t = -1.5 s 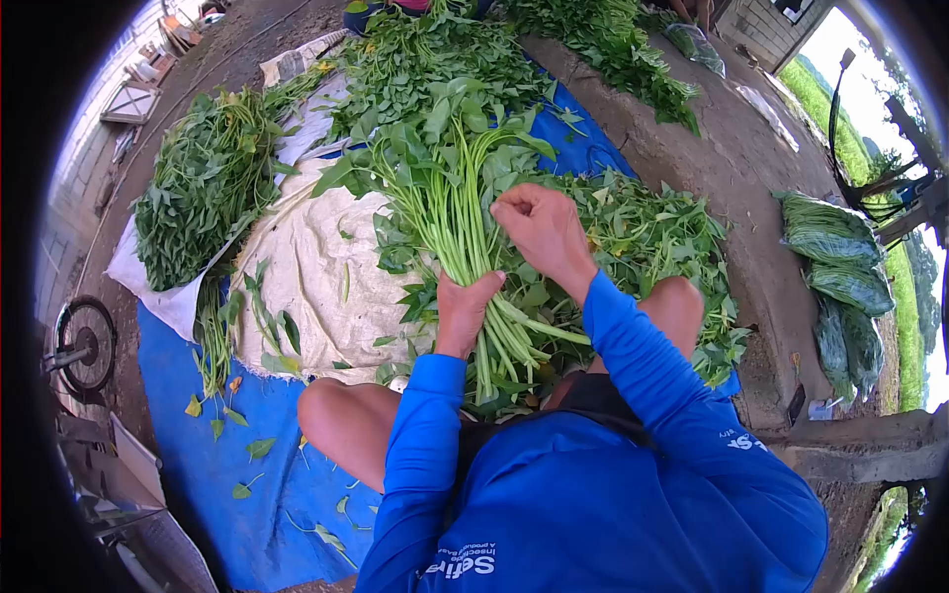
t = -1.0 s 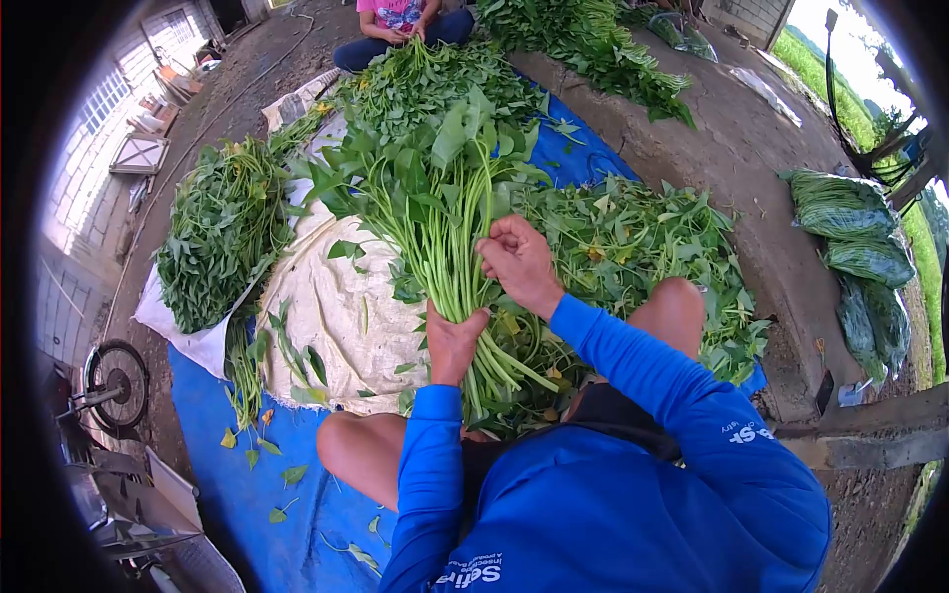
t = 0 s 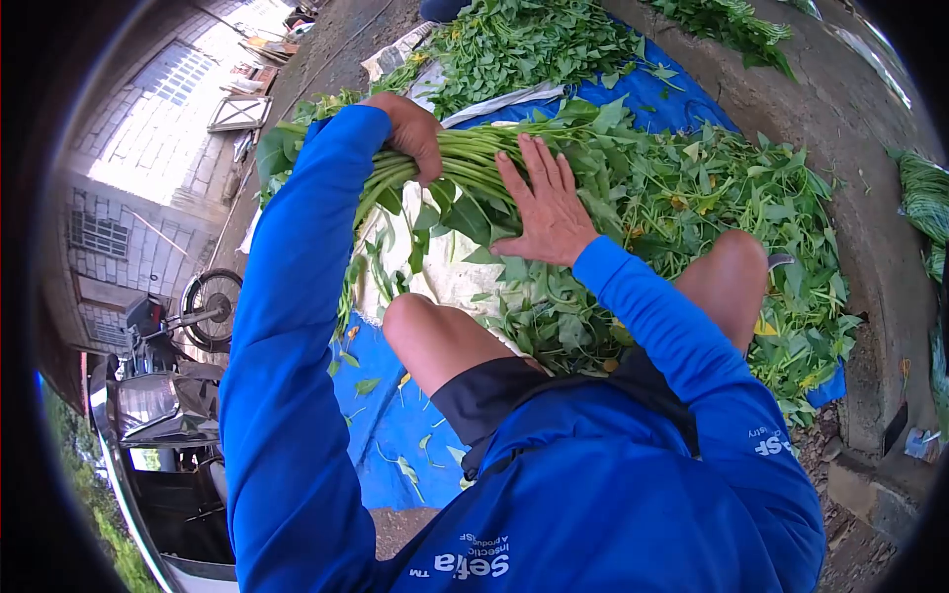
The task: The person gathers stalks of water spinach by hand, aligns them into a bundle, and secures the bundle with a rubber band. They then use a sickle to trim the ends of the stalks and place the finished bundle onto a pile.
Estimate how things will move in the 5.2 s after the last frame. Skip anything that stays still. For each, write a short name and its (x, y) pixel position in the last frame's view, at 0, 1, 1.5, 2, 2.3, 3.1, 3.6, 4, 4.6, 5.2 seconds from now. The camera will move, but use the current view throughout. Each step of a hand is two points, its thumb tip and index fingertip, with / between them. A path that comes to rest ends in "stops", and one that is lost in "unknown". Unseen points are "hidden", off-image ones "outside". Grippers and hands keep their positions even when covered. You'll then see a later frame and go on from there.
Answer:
bundle of water spinach: (474, 156) (634, 140) (582, 326) (551, 359) (536, 359) (530, 359) (557, 348) (571, 351) (622, 357) (622, 349)
left hand: (423, 184)/(417, 182) (553, 144)/(587, 106) (537, 351)/(540, 313) (452, 349)/(443, 334) (459, 355)/(440, 323) (456, 344)/(460, 325) (507, 349)/(496, 342) (537, 316)/(521, 309) (591, 356)/(596, 337) (585, 359)/(572, 338)
right hand: (499, 245)/(501, 151) outside/(602, 17) (547, 334)/(556, 316) (568, 389)/(559, 367) (562, 386)/(560, 372) (547, 391)/(551, 375) (537, 353)/(541, 338) (570, 352)/(572, 348) (615, 274)/(610, 258) (656, 223)/(662, 224)

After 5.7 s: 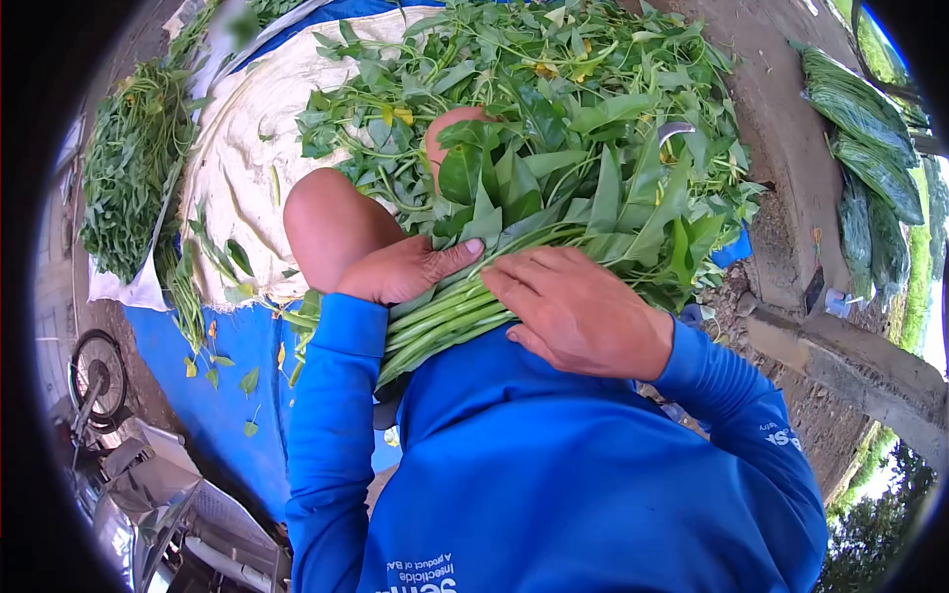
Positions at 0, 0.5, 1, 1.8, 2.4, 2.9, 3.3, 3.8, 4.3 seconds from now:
bundle of water spinach: (512, 274) (529, 278) (531, 249) (478, 248) (476, 267) (476, 261) (466, 255) (467, 273) (446, 269)
left hand: (484, 249)/(449, 279) (499, 270)/(486, 270) (474, 262)/(463, 268) (444, 208)/(410, 185) (424, 239)/(490, 190) (434, 233)/(449, 204) (466, 274)/(444, 187) (425, 269)/(410, 231) (410, 275)/(387, 216)
right hand: (521, 330)/(494, 278) (532, 323)/(523, 308) (513, 319)/(482, 289) (483, 295)/(469, 273) (332, 29)/outside (436, 240)/(424, 159) (494, 263)/(437, 197) (438, 250)/(401, 142) (446, 253)/(421, 221)

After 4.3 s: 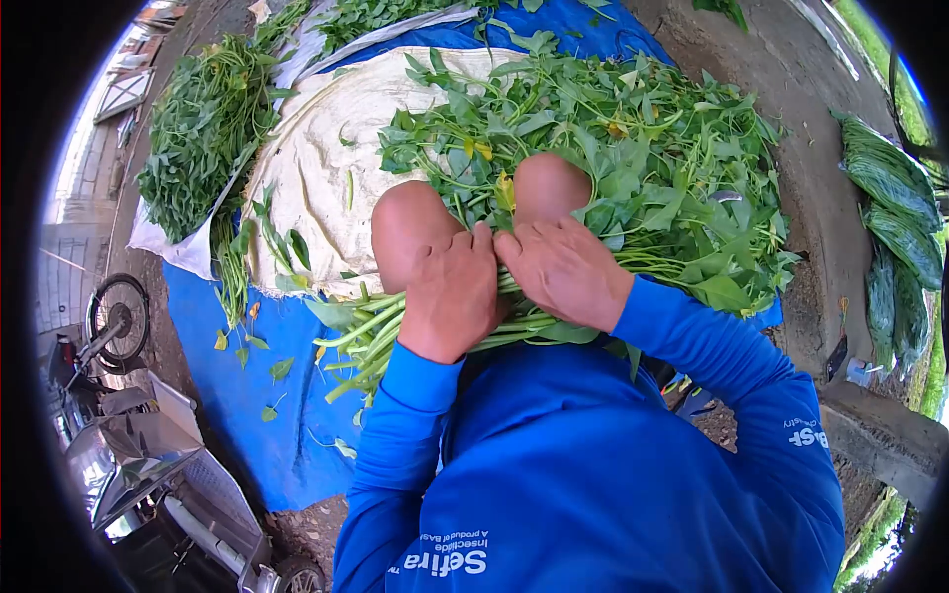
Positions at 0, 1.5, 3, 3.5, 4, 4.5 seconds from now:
bundle of water spinach: (526, 289) (567, 261) (532, 294) (530, 293) (505, 188) (425, 397)
left hand: (493, 289)/(482, 233) (535, 284)/(520, 234) (396, 320)/(400, 269) (422, 391)/(392, 366) (387, 174)/(376, 74) (478, 345)/(487, 289)
right hand: (527, 276)/(512, 244) (603, 307)/(586, 283) (485, 308)/(467, 284) (491, 321)/(460, 274) (453, 211)/(406, 61) (506, 412)/(475, 325)

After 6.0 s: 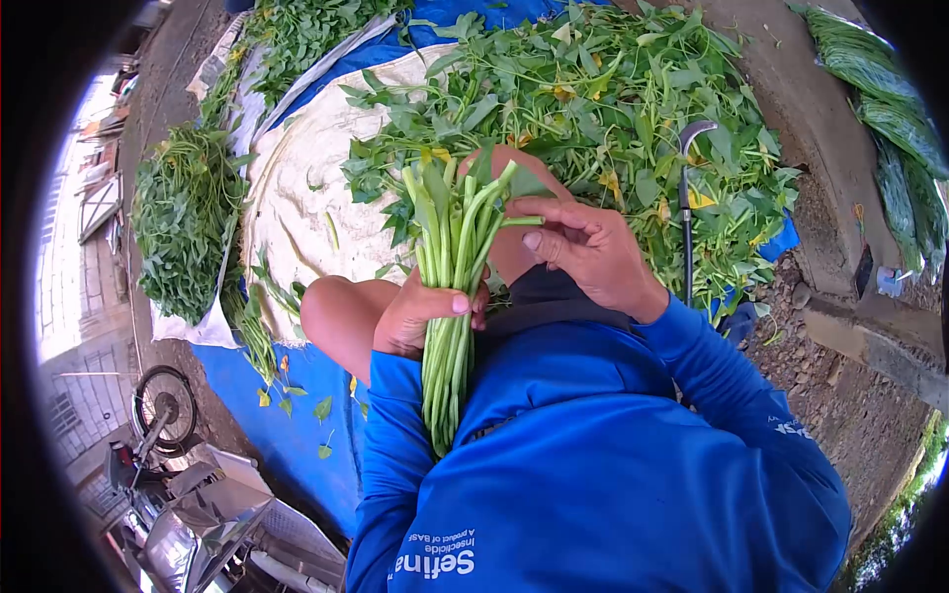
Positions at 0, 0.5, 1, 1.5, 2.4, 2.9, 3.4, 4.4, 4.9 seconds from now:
bundle of water spinach: (448, 334) (425, 346) (434, 338) (421, 348) (428, 333) (430, 336) (451, 355) (163, 437) (337, 435)
sickle with red-tipped handle: (685, 211) (685, 211) (685, 211) (685, 211) (685, 211) (685, 211) (685, 211) (687, 207) (721, 231)
left hand: (468, 304)/(484, 266) (411, 329)/(446, 282) (413, 306)/(447, 268) (401, 324)/(427, 281) (420, 301)/(442, 269) (437, 304)/(447, 267) (475, 323)/(469, 258) (92, 455)/(79, 432) (353, 410)/(353, 324)
right hand: (529, 240)/(517, 225) (517, 147)/(513, 153) (459, 213)/(456, 210) (436, 182)/(434, 171) (449, 252)/(446, 244) (410, 247)/(421, 232) (414, 246)/(404, 169) (686, 252)/(695, 252) (719, 265)/(714, 258)

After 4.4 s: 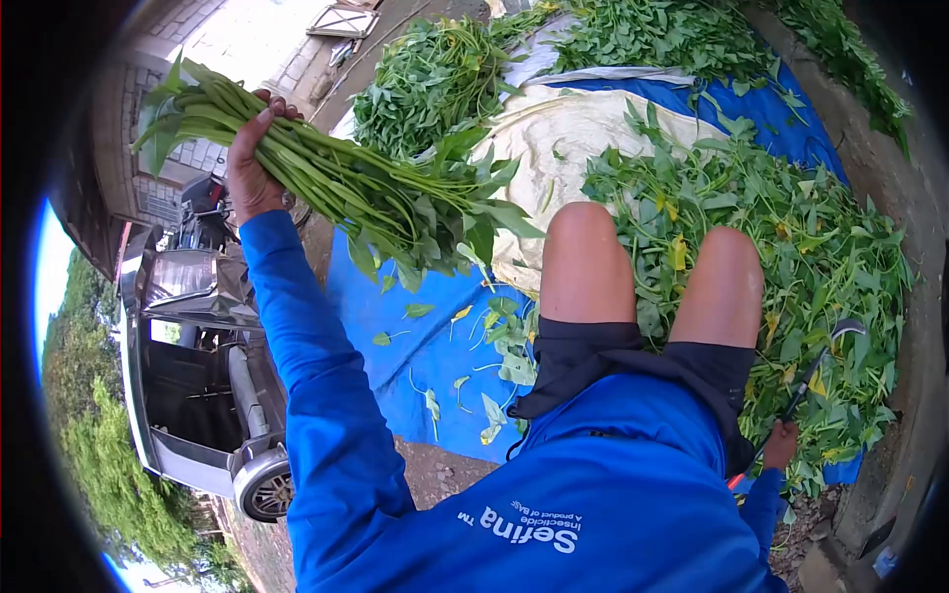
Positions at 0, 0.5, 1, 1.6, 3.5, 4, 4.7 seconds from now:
bundle of water spinach: (341, 178) (563, 288) (718, 346) (732, 342) (342, 156) (476, 171) (499, 151)
sickle with red-tipped handle: (805, 385) (817, 414) (826, 441) (802, 383) (820, 326) stops
left hand: (266, 115)/(269, 96) (608, 277)/(623, 241) (768, 355)/(766, 346) (778, 358)/(788, 335) (285, 127)/(269, 111) (417, 121)/(410, 122) (494, 116)/(483, 108)
right hand: (780, 420)/(785, 426) (800, 440)/(799, 433) (824, 461)/(830, 435) (808, 401)/(821, 384) (732, 193)/(729, 191) (663, 224)/(659, 224) (683, 110)/(686, 109)

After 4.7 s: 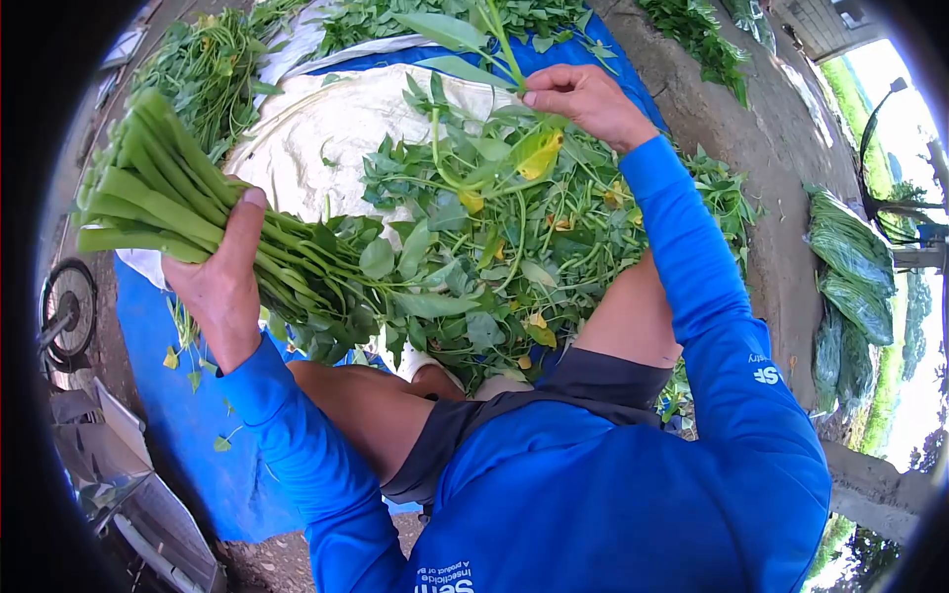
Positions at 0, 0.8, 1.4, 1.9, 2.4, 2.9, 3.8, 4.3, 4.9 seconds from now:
bundle of water spinach: (274, 252) (455, 273) (452, 277) (455, 273) (446, 266) (451, 269) (451, 302) (458, 298) (403, 297)
single water spinach stalk: (507, 59) (605, 169) (628, 173) (616, 180) (613, 168) (607, 146) (619, 307) hidden hidden
left hand: (251, 192)/(231, 180) (493, 234)/(490, 189) (474, 236)/(469, 198) (481, 232)/(472, 198) (478, 230)/(470, 194) (473, 226)/(468, 168) (417, 247)/(466, 140) (434, 223)/(479, 133) (373, 230)/(357, 107)
right hand: (524, 105)/(524, 100) (659, 175)/(629, 158) (669, 189)/(652, 195) (658, 225)/(650, 189) (661, 220)/(649, 205) (671, 173)/(675, 142) (683, 388)/(654, 361) (490, 279)/(489, 242) (617, 185)/(573, 95)

